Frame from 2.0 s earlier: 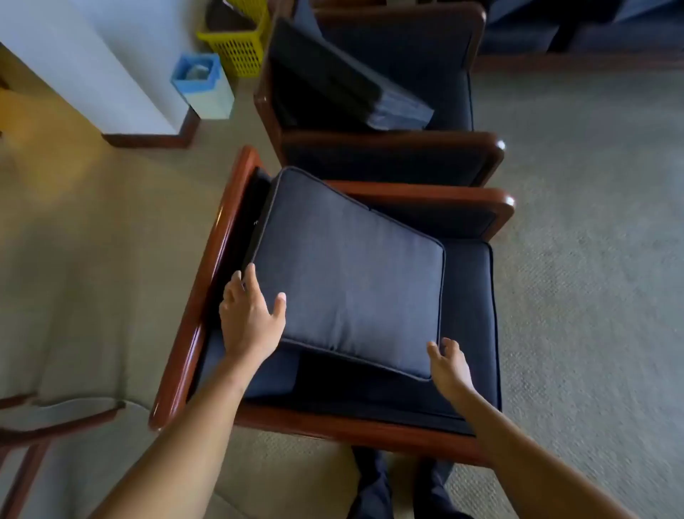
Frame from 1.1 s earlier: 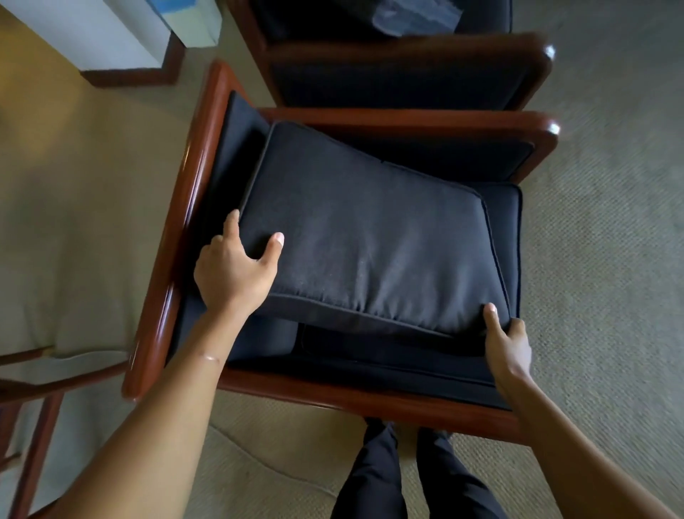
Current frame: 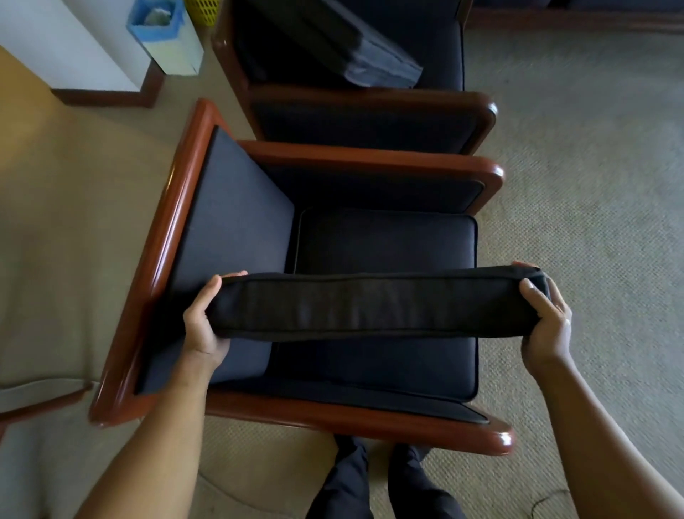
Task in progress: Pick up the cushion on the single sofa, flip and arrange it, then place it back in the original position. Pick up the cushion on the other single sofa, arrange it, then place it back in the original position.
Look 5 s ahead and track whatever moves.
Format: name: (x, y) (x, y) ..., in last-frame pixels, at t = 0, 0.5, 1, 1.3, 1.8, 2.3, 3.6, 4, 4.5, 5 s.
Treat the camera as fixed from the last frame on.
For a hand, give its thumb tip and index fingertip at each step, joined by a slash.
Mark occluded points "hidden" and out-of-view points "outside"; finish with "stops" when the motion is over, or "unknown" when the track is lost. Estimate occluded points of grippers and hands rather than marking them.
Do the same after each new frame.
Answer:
dark gray cushion: (376, 305) (413, 308) (485, 298) (450, 281) (329, 257) (267, 250) (246, 278) stops
dark gray cushion: (347, 41) (347, 41) (347, 41) (347, 41) (347, 41) (347, 41) (347, 41) (347, 41) (347, 41) outside
left hand: (218, 279)/(242, 280) (245, 312)/(257, 309) (327, 373)/(317, 355) (315, 394)/(309, 378) (220, 407)/(235, 381) (169, 384)/(168, 366) (257, 237)/(218, 244) (335, 96)/(307, 99) outside/(311, 15) (359, 24)/(300, 36)
right hand: (525, 284)/(521, 266) (598, 234)/(582, 259) (676, 162)/(672, 191) (588, 121)/(583, 145) (365, 85)/(362, 104) (240, 102)/(241, 110) (303, 153)/(279, 127) (395, 48)/(382, 24) (415, 6)/(412, 11) (395, 32)/(383, 62)

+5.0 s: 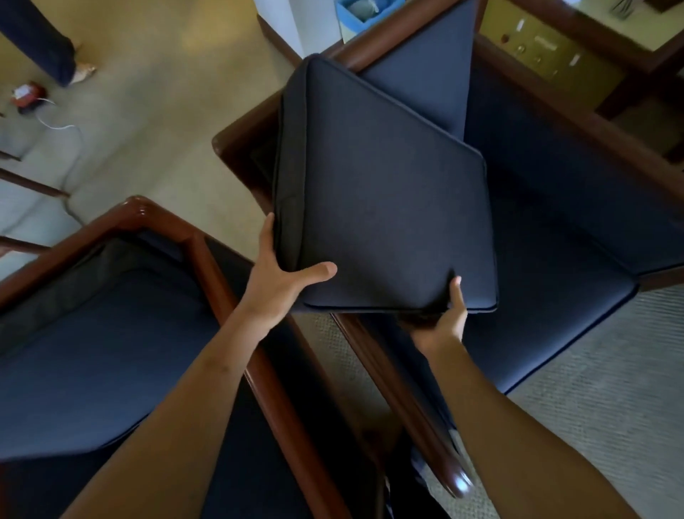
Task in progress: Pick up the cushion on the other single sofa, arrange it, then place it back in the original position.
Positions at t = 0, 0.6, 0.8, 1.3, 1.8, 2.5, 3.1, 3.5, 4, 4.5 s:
dark gray cushion: (383, 193) (450, 333) (571, 439) (598, 411) (578, 399) outside outside outside outside outside
left hand: (336, 269)/(282, 214) (340, 342)/(322, 299) (384, 345)/(376, 329) (399, 290)/(382, 312) (380, 350)/(382, 272) outside (514, 348)/(549, 192) (506, 339)/(480, 231) outside outside
right hand: (451, 271)/(425, 278) (539, 371)/(522, 396) (646, 427)/(613, 435) (506, 437)/(577, 318) (498, 429)/(501, 339) outside outside outside outside outside

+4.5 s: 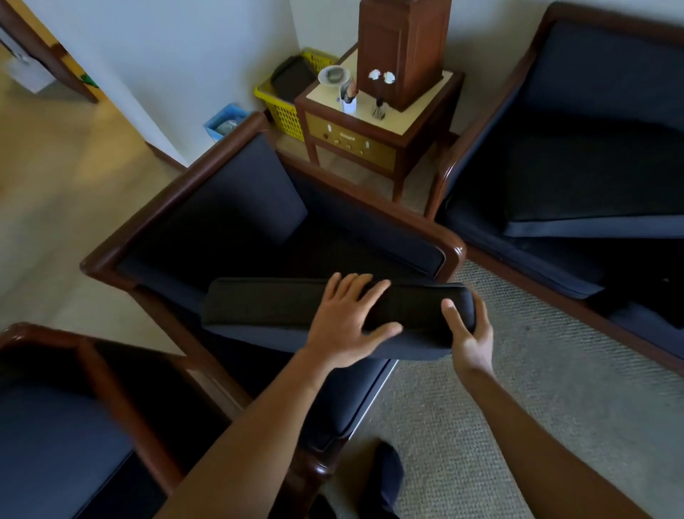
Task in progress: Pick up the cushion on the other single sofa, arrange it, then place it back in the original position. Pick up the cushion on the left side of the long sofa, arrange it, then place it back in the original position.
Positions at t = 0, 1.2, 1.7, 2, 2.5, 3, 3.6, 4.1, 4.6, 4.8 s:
dark gray cushion: (340, 316) (280, 257) (210, 195) (192, 188) (211, 208) (213, 203) (213, 203) hidden hidden hidden
left hand: (396, 321)/(384, 283) (183, 285)/(178, 273) (118, 265)/(110, 260) (105, 248)/(95, 258) (121, 260)/(117, 263) (181, 224)/(168, 219) (389, 90)/(380, 62) (591, 33)/(583, 8) (618, 33)/(604, 23) (594, 53)/(578, 54)
right hand: (446, 301)/(454, 288) (386, 208)/(396, 203) (287, 123)/(293, 118) (240, 112)/(241, 109) (255, 143)/(254, 142) (272, 166)/(276, 142) (497, 91)/(513, 67) outside outside outside

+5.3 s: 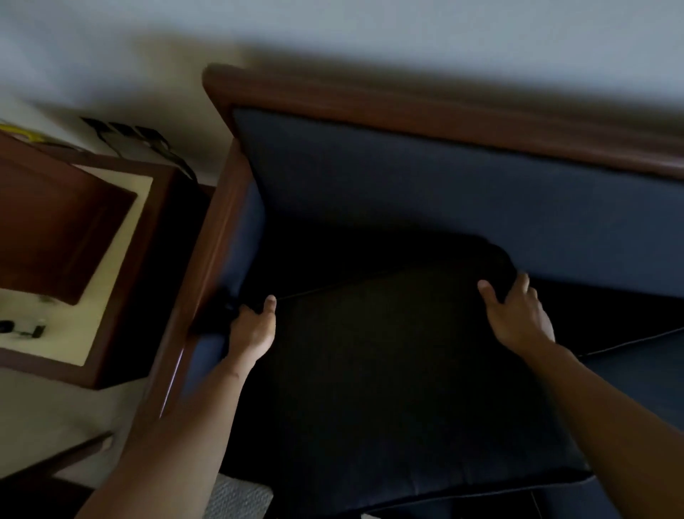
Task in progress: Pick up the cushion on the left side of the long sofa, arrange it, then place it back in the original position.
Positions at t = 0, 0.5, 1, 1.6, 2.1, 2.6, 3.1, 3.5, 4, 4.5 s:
dark gray cushion: (406, 385) (407, 384) (402, 364) (404, 359) (409, 369) (454, 420) (411, 360) (480, 389) (491, 397) outside
left hand: (270, 296)/(247, 313) (274, 297)/(250, 314) (203, 269)/(197, 270) (209, 356)/(153, 297) (219, 425)/(179, 346) outside/(255, 225) (544, 407)/(555, 182) (306, 405)/(275, 233) (299, 432)/(260, 293) outside/(393, 342)
right hand: (483, 281)/(523, 276) (479, 273)/(519, 272) (561, 240)/(603, 248) (589, 347)/(634, 340) (373, 418)/(391, 312) (474, 415)/(543, 291) (580, 387)/outside (465, 443)/(512, 201) (425, 455)/(481, 287) (626, 513)/outside

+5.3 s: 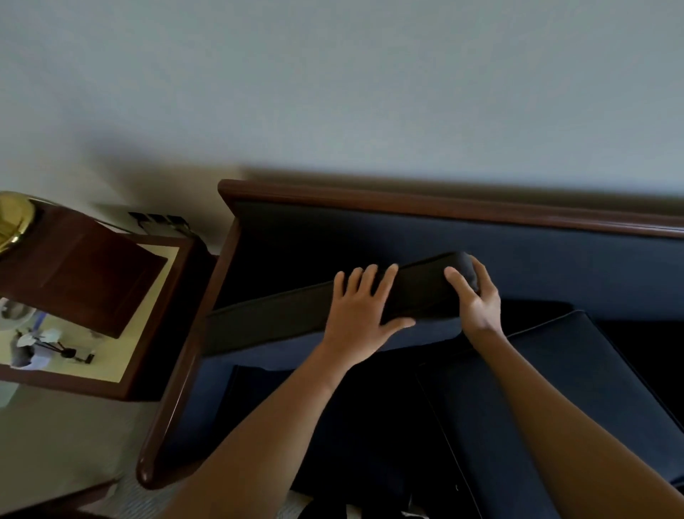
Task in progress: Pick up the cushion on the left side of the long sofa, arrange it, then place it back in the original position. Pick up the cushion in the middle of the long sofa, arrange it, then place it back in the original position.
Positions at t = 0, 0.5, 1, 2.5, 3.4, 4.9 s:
dark gray cushion: (337, 312) (374, 315) (360, 303) (331, 252) (327, 256) (327, 256)
dark gray cushion: (566, 412) (566, 412) (566, 412) (566, 412) (566, 412) (570, 390)
left hand: (412, 316)/(389, 267) (282, 304)/(259, 291) (251, 270)/(225, 276) (282, 225)/(277, 213) (442, 373)/(408, 372) (475, 374)/(430, 332)
right hand: (449, 269)/(460, 255) (474, 277)/(488, 268) (468, 259)/(481, 255) (423, 234)/(445, 225) (592, 357)/(604, 345) outside

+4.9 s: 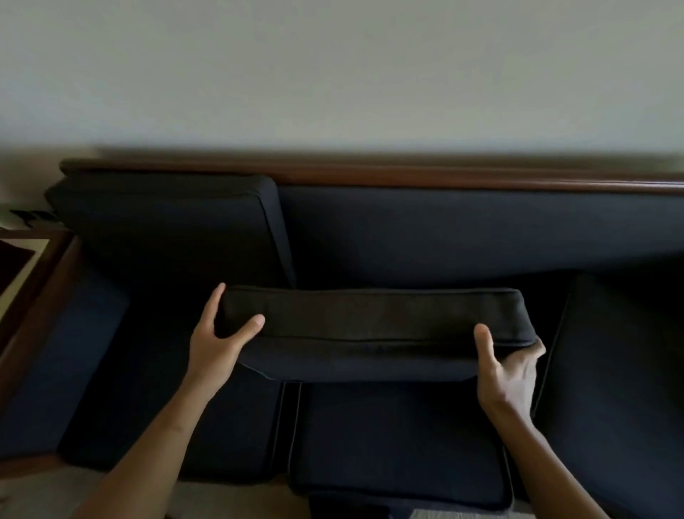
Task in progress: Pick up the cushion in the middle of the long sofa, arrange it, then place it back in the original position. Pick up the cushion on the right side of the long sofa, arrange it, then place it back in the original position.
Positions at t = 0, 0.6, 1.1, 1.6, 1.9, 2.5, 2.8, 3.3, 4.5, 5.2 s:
dark gray cushion: (374, 332) (380, 340) (410, 303) (418, 235) (396, 226) (392, 234) stops
dark gray cushion: (620, 385) (620, 385) (620, 385) (620, 385) (620, 385) (620, 385) (620, 385) (620, 385) (599, 418) (637, 372)
left hand: (261, 318)/(227, 284) (276, 371)/(262, 296) (308, 322)/(301, 261) (328, 246)/(320, 194) (315, 225)/(313, 179) (324, 234)/(321, 186) (375, 240)/(376, 211) (552, 320)/(543, 301) (567, 354)/(536, 336) outside/(668, 343)
right hand: (483, 328)/(522, 334) (444, 371)/(457, 297) (463, 327)/(476, 281) (463, 246)/(475, 205) (440, 230)/(450, 188) (442, 242)/(460, 197) (473, 262)/(500, 233) outside outside outside

